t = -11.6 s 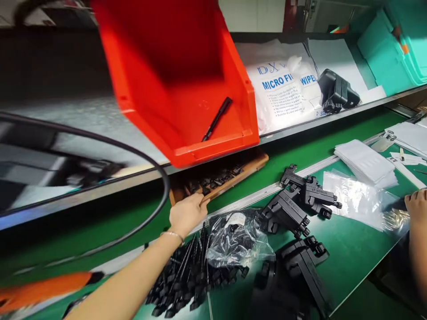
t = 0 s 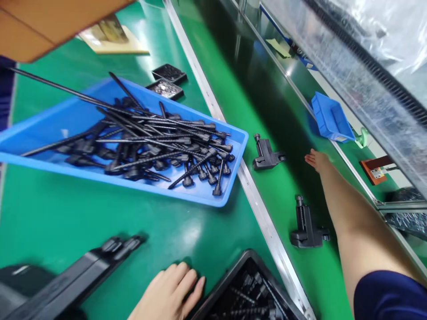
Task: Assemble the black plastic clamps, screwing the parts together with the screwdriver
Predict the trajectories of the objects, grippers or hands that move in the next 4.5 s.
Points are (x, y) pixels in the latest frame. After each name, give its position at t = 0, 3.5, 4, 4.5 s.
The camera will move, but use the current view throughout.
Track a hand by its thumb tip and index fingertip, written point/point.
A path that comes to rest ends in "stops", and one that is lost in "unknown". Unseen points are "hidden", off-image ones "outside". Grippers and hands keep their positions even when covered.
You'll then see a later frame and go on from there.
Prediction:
left hand: (201, 279)/(194, 291) outside unknown

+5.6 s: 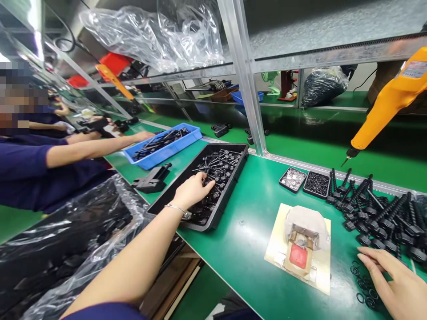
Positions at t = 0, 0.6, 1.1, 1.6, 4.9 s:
right hand: (364, 262)/(359, 252) (359, 258)/(356, 252) (367, 245)/(358, 247) (362, 313)/(355, 314) unknown

